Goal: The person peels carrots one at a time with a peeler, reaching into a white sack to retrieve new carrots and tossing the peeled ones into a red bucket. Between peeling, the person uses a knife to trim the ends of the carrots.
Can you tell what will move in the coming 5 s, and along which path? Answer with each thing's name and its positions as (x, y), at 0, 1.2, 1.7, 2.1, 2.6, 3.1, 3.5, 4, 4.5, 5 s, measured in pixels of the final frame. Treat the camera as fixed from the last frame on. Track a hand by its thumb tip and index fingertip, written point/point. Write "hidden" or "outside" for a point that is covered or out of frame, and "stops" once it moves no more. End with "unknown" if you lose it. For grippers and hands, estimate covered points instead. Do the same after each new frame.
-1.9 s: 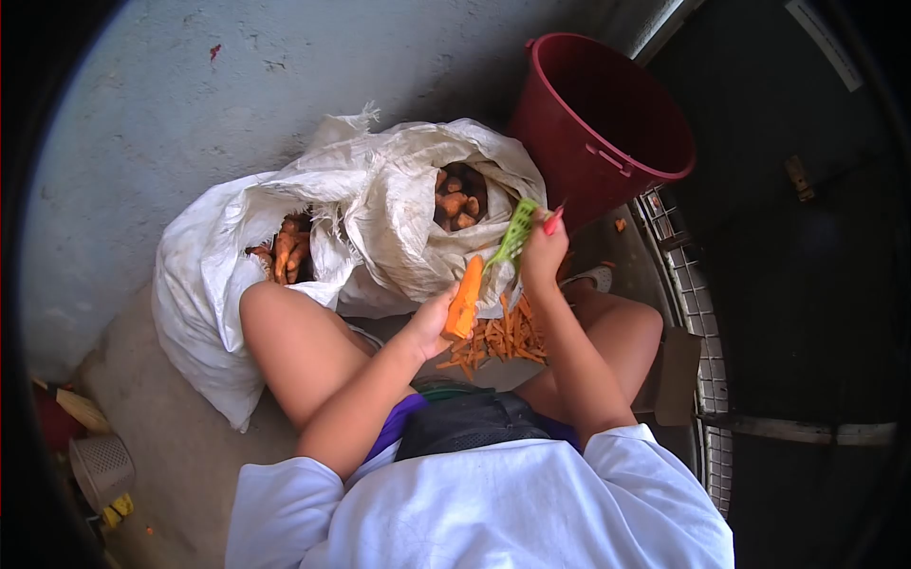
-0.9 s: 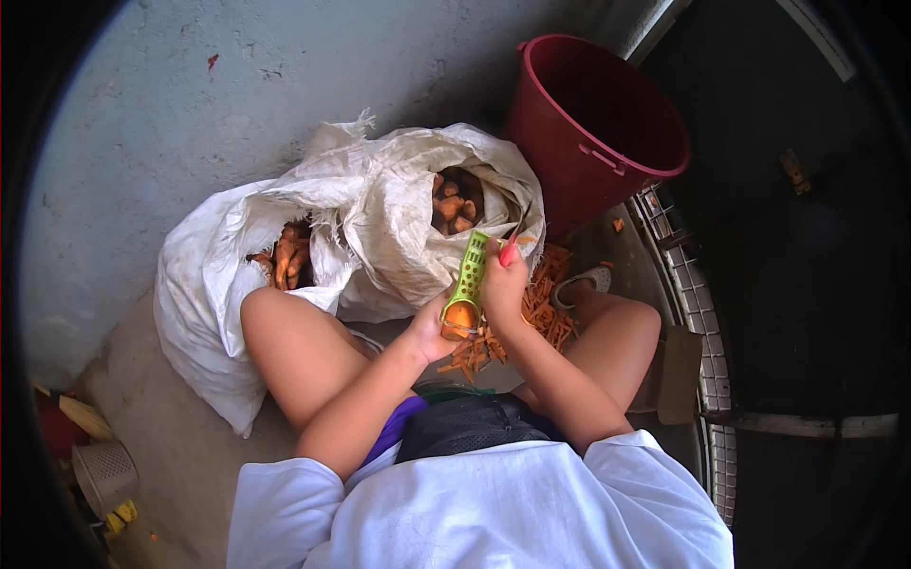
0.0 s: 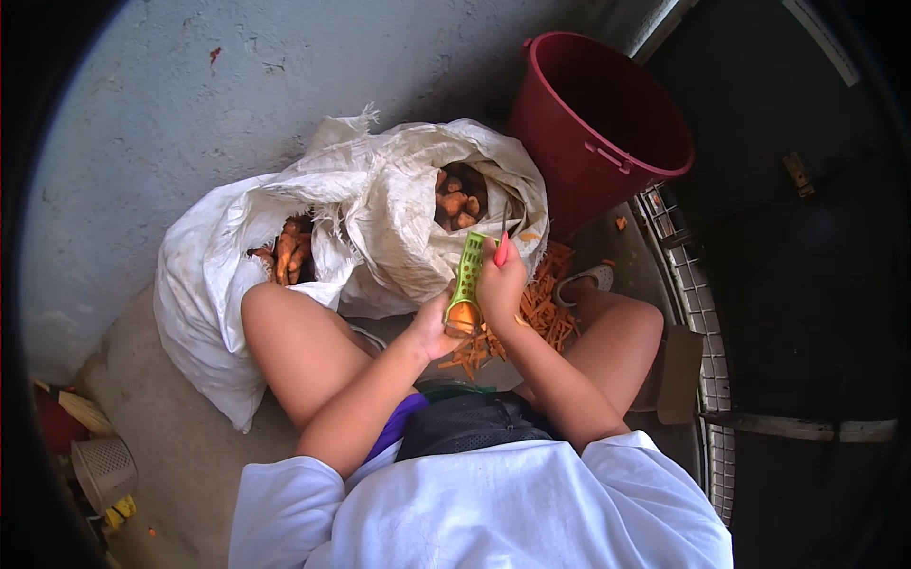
short thick carrot: (461, 313) (464, 288) (479, 312) (476, 303) (462, 297) (457, 284) (462, 291) (496, 325) (561, 227) hidden
green peeler: (465, 282) (503, 330) (494, 344) (488, 341) (493, 329) (490, 337) (492, 336) (500, 353) (509, 355) (515, 350)
small red-handled knife: (504, 242) (498, 288) (489, 298) (490, 278) (491, 285) (487, 294) (491, 296) (509, 298) (488, 320) (494, 314)
left hand: (455, 280)/(481, 287) (467, 301)/(457, 286) (498, 326)/(497, 305) (477, 312)/(475, 292) (462, 317)/(457, 300) (450, 300)/(444, 289) (458, 309)/(455, 294) (500, 349)/(505, 321) (542, 220)/(551, 202) (376, 231)/(363, 238)
right hand: (489, 244)/(487, 248) (490, 300)/(491, 303) (480, 310)/(482, 310) (471, 300)/(460, 294) (489, 298)/(491, 297) (484, 307)/(488, 308) (488, 305)/(492, 307) (484, 320)/(485, 317) (491, 331)/(502, 332) (499, 326)/(506, 324)

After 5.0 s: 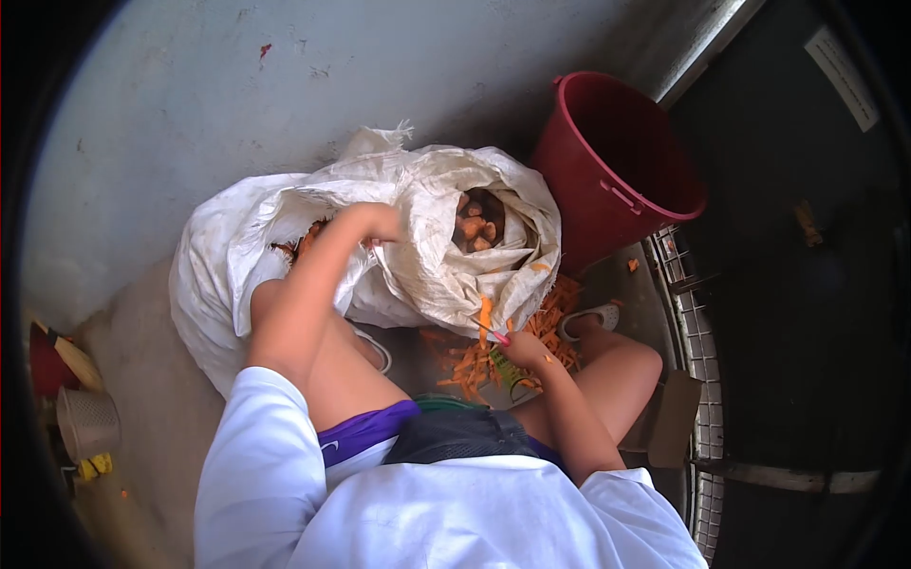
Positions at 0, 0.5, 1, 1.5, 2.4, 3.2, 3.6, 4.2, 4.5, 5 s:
long slender carrot: hidden hidden hidden hidden (519, 293) (474, 291) (470, 301) (490, 316) (487, 313) (473, 303)
green peeler: (512, 373) (508, 363) (505, 364) (507, 367) (518, 366) (479, 292) (479, 292) (571, 231) (540, 267) (515, 288)
small red-handled knife: (497, 336) (497, 326) (494, 330) (495, 334) (507, 330) (526, 264) (524, 268) (608, 226) (593, 250) (564, 274)
left hand: (396, 241)/(383, 246) (270, 209)/(263, 190) (315, 223)/(313, 217) (319, 223)/(314, 218) (484, 275)/(509, 292) (458, 283)/(481, 297) (460, 287)/(483, 294) (477, 302)/(493, 327) (480, 298)/(497, 318) (468, 291)/(486, 308)
right hand: (501, 347)/(508, 347) (497, 337)/(504, 336) (497, 340)/(501, 339) (496, 343)/(500, 341) (511, 345)/(515, 345) (505, 262)/(500, 268) (508, 261)/(506, 266) (600, 219)/(600, 226) (573, 240)/(564, 246) (545, 263)/(537, 266)

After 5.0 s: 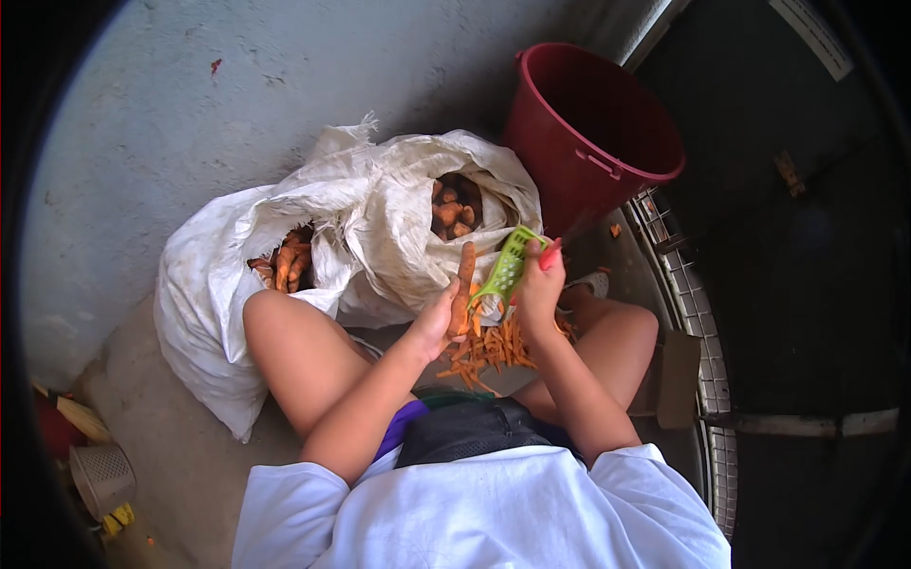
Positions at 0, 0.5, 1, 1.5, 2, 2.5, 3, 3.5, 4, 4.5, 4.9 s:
long slender carrot: (463, 292) (468, 300) (468, 306) (487, 312) (485, 293) (482, 299) (473, 296) (468, 316) (464, 318) (471, 305) (461, 322)
green peeler: (504, 270) (479, 284) (477, 278) (531, 233) (535, 258) (501, 275) (503, 270) (476, 289) (471, 290) (549, 238) (468, 293)
small red-handled knife: (552, 249) (523, 254) (512, 245) (571, 212) (573, 244) (551, 247) (553, 243) (517, 251) (508, 257) (592, 228) (505, 259)
left hand: (456, 280)/(477, 295) (457, 284)/(483, 293) (457, 280)/(485, 295) (477, 302)/(496, 325) (472, 290)/(491, 304) (469, 291)/(491, 302) (464, 289)/(479, 299) (460, 284)/(483, 301) (460, 286)/(480, 301) (468, 288)/(484, 301) (462, 287)/(479, 289)
right hand: (532, 241)/(524, 245) (501, 249)/(496, 256) (499, 243)/(500, 252) (560, 210)/(562, 214) (562, 232)/(557, 237) (529, 239)/(518, 247) (531, 237)/(520, 242) (494, 251)/(487, 259) (494, 255)/(492, 261) (575, 220)/(566, 226) (487, 254)/(485, 263)

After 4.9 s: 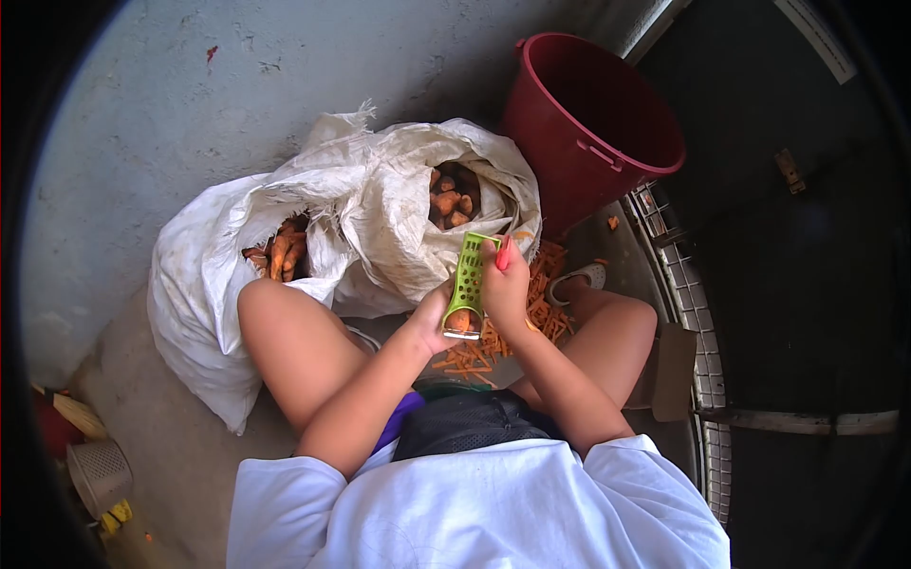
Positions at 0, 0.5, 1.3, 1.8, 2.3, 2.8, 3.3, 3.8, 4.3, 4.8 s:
long slender carrot: (460, 313) (473, 309) (461, 311) (473, 309) (470, 301) (473, 299) (460, 314) (462, 311) (475, 302) (458, 290)
green peeler: (467, 283) (499, 249) (466, 280) (496, 249) (556, 225) (513, 256) (467, 284) (474, 274) (546, 235) (505, 268)
small red-handled knife: (505, 249) (539, 225) (500, 246) (536, 224) (593, 216) (557, 228) (506, 252) (512, 246) (586, 221) (546, 240)
left hand: (461, 277)/(478, 279) (469, 287)/(486, 305) (451, 271)/(473, 276) (466, 281)/(491, 293) (466, 284)/(485, 296) (471, 287)/(487, 300) (460, 278)/(476, 284) (464, 282)/(480, 298) (476, 286)/(485, 308) (452, 269)/(471, 287)
right hand: (487, 243)/(485, 252) (526, 222)/(526, 228) (484, 242)/(484, 251) (521, 221)/(523, 226) (579, 207)/(572, 213) (539, 222)/(528, 230) (486, 247)/(483, 257) (499, 240)/(499, 249) (572, 216)/(564, 221) (529, 236)/(525, 241)

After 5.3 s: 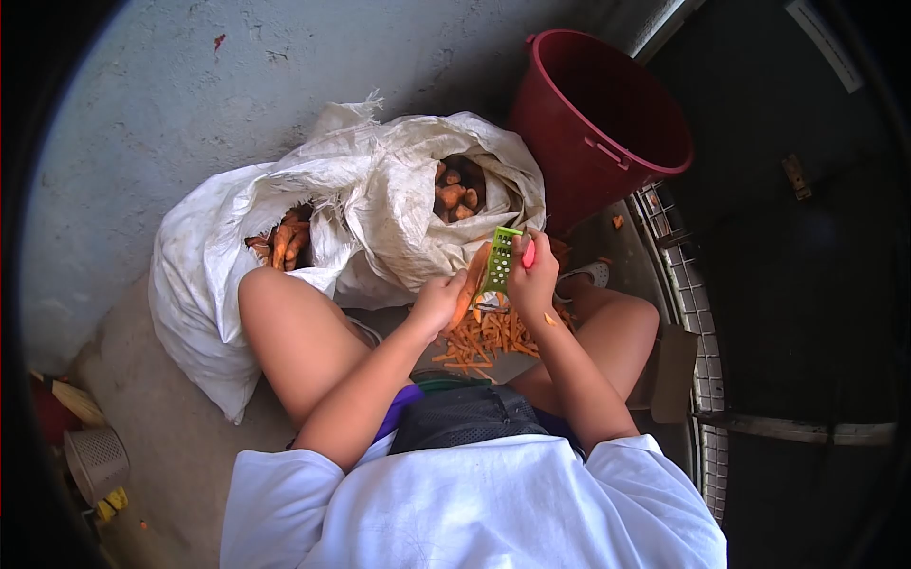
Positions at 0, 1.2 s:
green peeler: (498, 267) (477, 272)
right hand: (519, 242)/(523, 234) (503, 236)/(504, 243)

